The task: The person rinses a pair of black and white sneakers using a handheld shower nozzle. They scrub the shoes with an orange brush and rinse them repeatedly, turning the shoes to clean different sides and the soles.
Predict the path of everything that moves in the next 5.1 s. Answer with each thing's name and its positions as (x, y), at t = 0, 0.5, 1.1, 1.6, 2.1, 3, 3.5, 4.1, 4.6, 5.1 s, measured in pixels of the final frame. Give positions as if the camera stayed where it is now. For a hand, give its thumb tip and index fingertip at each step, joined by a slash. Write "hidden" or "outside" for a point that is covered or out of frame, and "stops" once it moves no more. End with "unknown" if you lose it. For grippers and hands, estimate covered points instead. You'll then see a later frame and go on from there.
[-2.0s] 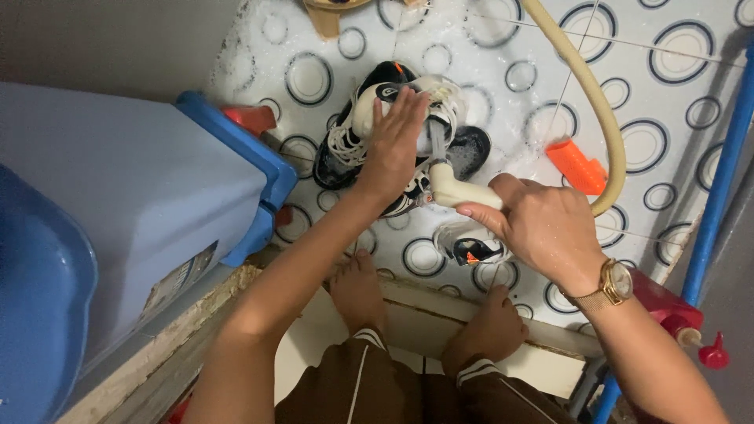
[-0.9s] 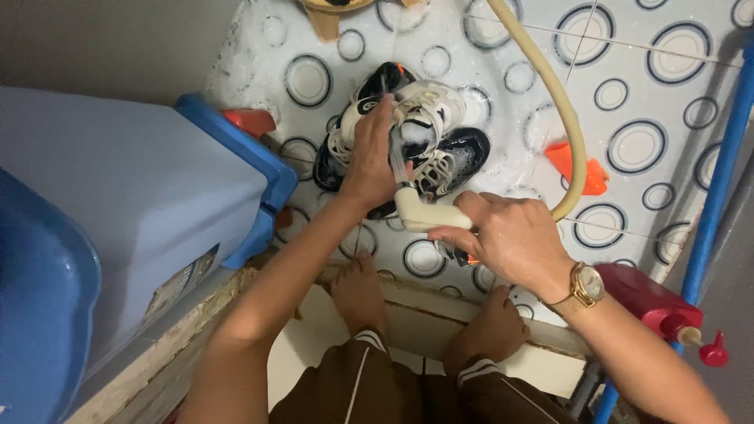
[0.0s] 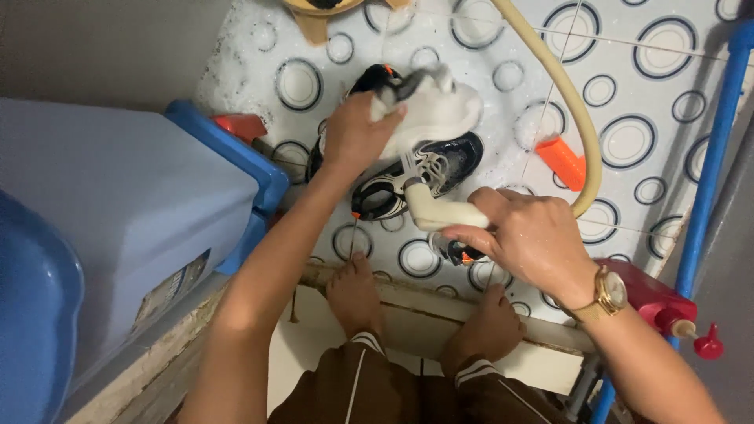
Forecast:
cream handheld shower nozzle with hose: (443, 213) (441, 227) (463, 211) (479, 188) (483, 186) (487, 184) (489, 178) (498, 162) (483, 178) (405, 244)
white sneaker with black trim: (424, 108) (433, 122) (434, 123) (417, 139) (428, 139) (437, 146) (442, 156) (438, 157) (416, 146) (401, 139)
left hand: (407, 107)/(390, 100) (396, 121)/(401, 145) (424, 142)/(408, 128) (406, 163)/(377, 117) (415, 181)/(392, 106) (415, 201)/(422, 144) (416, 189)/(441, 177) (417, 190)/(438, 179) (406, 176)/(387, 152) (387, 139)/(362, 157)
right hand: (449, 233)/(480, 218) (448, 248)/(478, 230) (471, 240)/(511, 225) (486, 210)/(527, 206) (498, 211)/(537, 213) (497, 205)/(549, 211) (500, 197)/(547, 204) (503, 175)/(538, 183) (487, 190)/(514, 199) (411, 265)/(445, 252)

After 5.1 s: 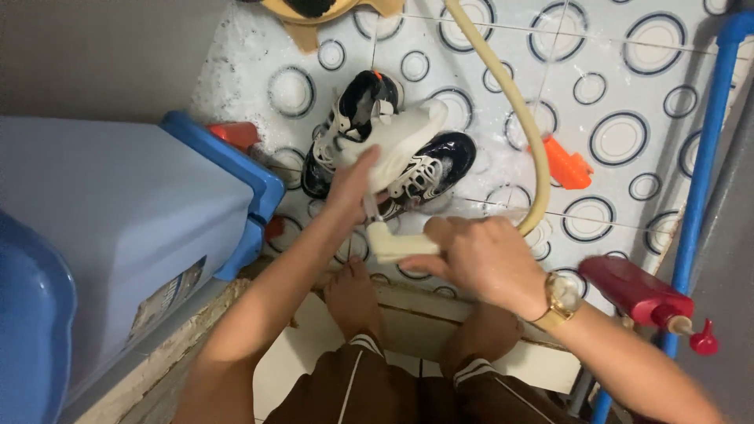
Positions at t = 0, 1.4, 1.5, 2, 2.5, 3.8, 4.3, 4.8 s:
cream handheld shower nozzle with hose: (401, 245) (483, 212) (483, 214) (486, 202) (424, 223) (403, 218) (387, 201) (409, 185)
white sneaker with black trim: (396, 141) (433, 149) (427, 160) (376, 104) (307, 106) (322, 135) (334, 137) (323, 131)
left hand: (381, 141)/(358, 159) (448, 173)/(401, 140) (447, 156)/(394, 146) (396, 145)/(354, 85) (314, 124)/(299, 110) (307, 124)/(333, 130) (324, 132)/(341, 142) (306, 120)/(337, 124)
right hand: (406, 266)/(440, 251) (491, 241)/(525, 216) (492, 240)/(526, 221) (497, 226)/(508, 204) (437, 242)/(450, 224) (412, 234)/(423, 219) (397, 214)/(413, 206) (415, 202)/(430, 197)

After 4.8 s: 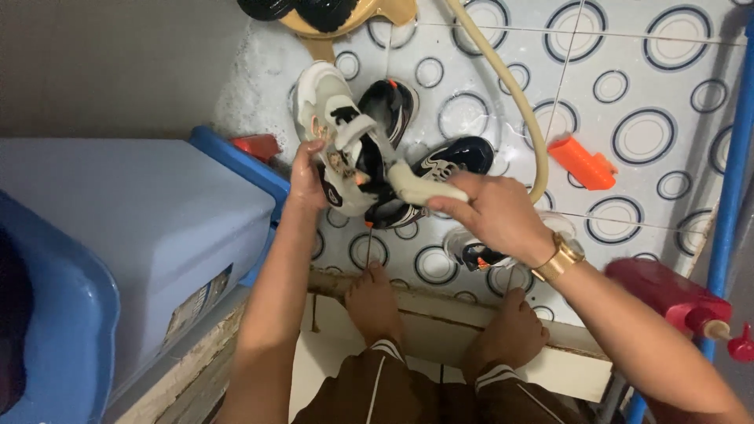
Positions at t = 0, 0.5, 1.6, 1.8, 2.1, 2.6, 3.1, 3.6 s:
cream handheld shower nozzle with hose: (423, 188) (390, 226) (426, 195) (407, 221) (404, 233) (445, 214) stops
white sneaker with black trim: (338, 138) (339, 136) (363, 154) (365, 151) (377, 153) (349, 106) (259, 55) (233, 44)
left hand: (321, 128)/(352, 130) (316, 120)/(338, 120) (349, 139)/(369, 152) (355, 122)/(371, 137) (373, 111)/(368, 128) (373, 138)/(317, 103) (303, 99)/(227, 65) (287, 87)/(195, 52)
right hand: (429, 204)/(445, 199) (396, 244)/(418, 230) (436, 210)/(448, 202) (417, 235)/(432, 224) (413, 249)/(433, 231) (448, 233)/(474, 212) (452, 240)/(476, 209) (454, 240)/(482, 212)

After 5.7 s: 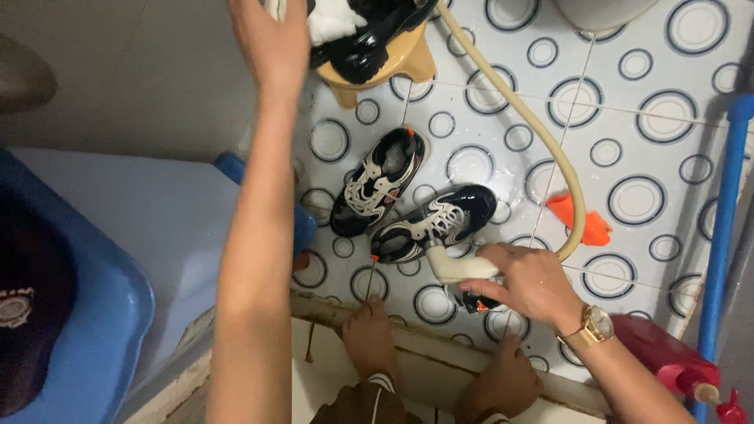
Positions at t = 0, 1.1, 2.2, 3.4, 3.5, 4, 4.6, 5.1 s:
cream handheld shower nozzle with hose: (459, 269) (499, 278) (488, 241) (503, 212) (509, 206) (498, 220) (514, 199) (521, 189)
white sneaker with black trim: (479, 298) (495, 294) (444, 119) (457, 130) stops
left hand: outside (497, 271)/(500, 277) (421, 142)/(408, 138) (450, 177)/(427, 137) (450, 177)/(426, 136) (454, 179)/(425, 137) (456, 185)/(428, 140) (457, 186)/(428, 140)
right hand: (463, 289)/(480, 259) (512, 304)/(528, 278) (505, 260)/(520, 248) (512, 231)/(538, 228) (518, 226)/(544, 222) (511, 237)/(530, 237) (529, 216)/(542, 217) (540, 204)/(561, 226)

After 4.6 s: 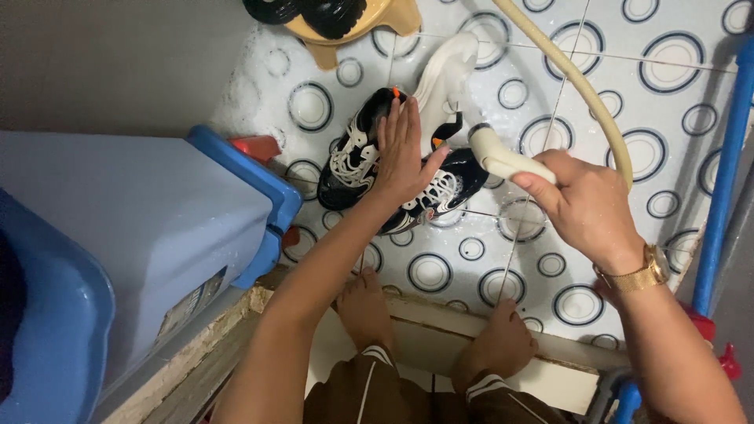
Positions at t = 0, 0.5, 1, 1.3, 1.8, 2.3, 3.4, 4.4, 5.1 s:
cream handheld shower nozzle with hose: (507, 160) (513, 149) (501, 167) (481, 193) (486, 181) (471, 200) (462, 219) (482, 186) (494, 180)
white sneaker with black trim: (445, 87) (445, 89) (446, 92) (447, 96) (444, 90) (433, 76) (428, 101) (413, 92) (431, 109)
left hand: (445, 148)/(414, 100) (446, 149)/(413, 100) (450, 155)/(415, 101) (453, 157)/(412, 100) (445, 171)/(417, 99) (422, 133)/(410, 87) (393, 95)/(380, 124) (388, 91)/(388, 111) (419, 154)/(399, 103)
right hand: (522, 178)/(536, 178) (533, 163)/(556, 186) (523, 178)/(535, 196) (500, 202)/(511, 216) (502, 193)/(508, 193) (487, 214)/(498, 207) (473, 239)/(491, 222) (492, 205)/(509, 192) (506, 196)/(523, 194)

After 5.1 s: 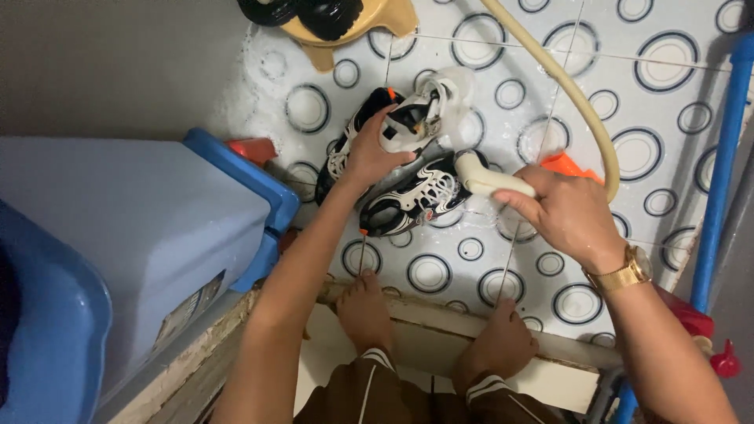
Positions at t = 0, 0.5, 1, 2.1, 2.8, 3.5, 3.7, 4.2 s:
cream handheld shower nozzle with hose: (489, 180) (506, 159) (505, 167) (505, 169) (512, 161) (509, 169) (508, 172) (497, 181)
white sneaker with black trim: (426, 111) (423, 113) (434, 115) (443, 117) (435, 100) (424, 96) stops
left hand: (415, 155)/(394, 104) (413, 164)/(397, 109) (409, 173)/(408, 123) (383, 166)/(421, 130) (389, 144)/(401, 86) (441, 123)/(423, 104) (442, 105)/(438, 93) (439, 102)/(427, 91)
right hand: (501, 196)/(518, 194) (520, 171)/(535, 181) (522, 179)/(536, 187) (525, 180)/(539, 195) (525, 174)/(547, 185) (527, 183)/(540, 185) (526, 187)/(537, 185) (516, 195)/(527, 196)

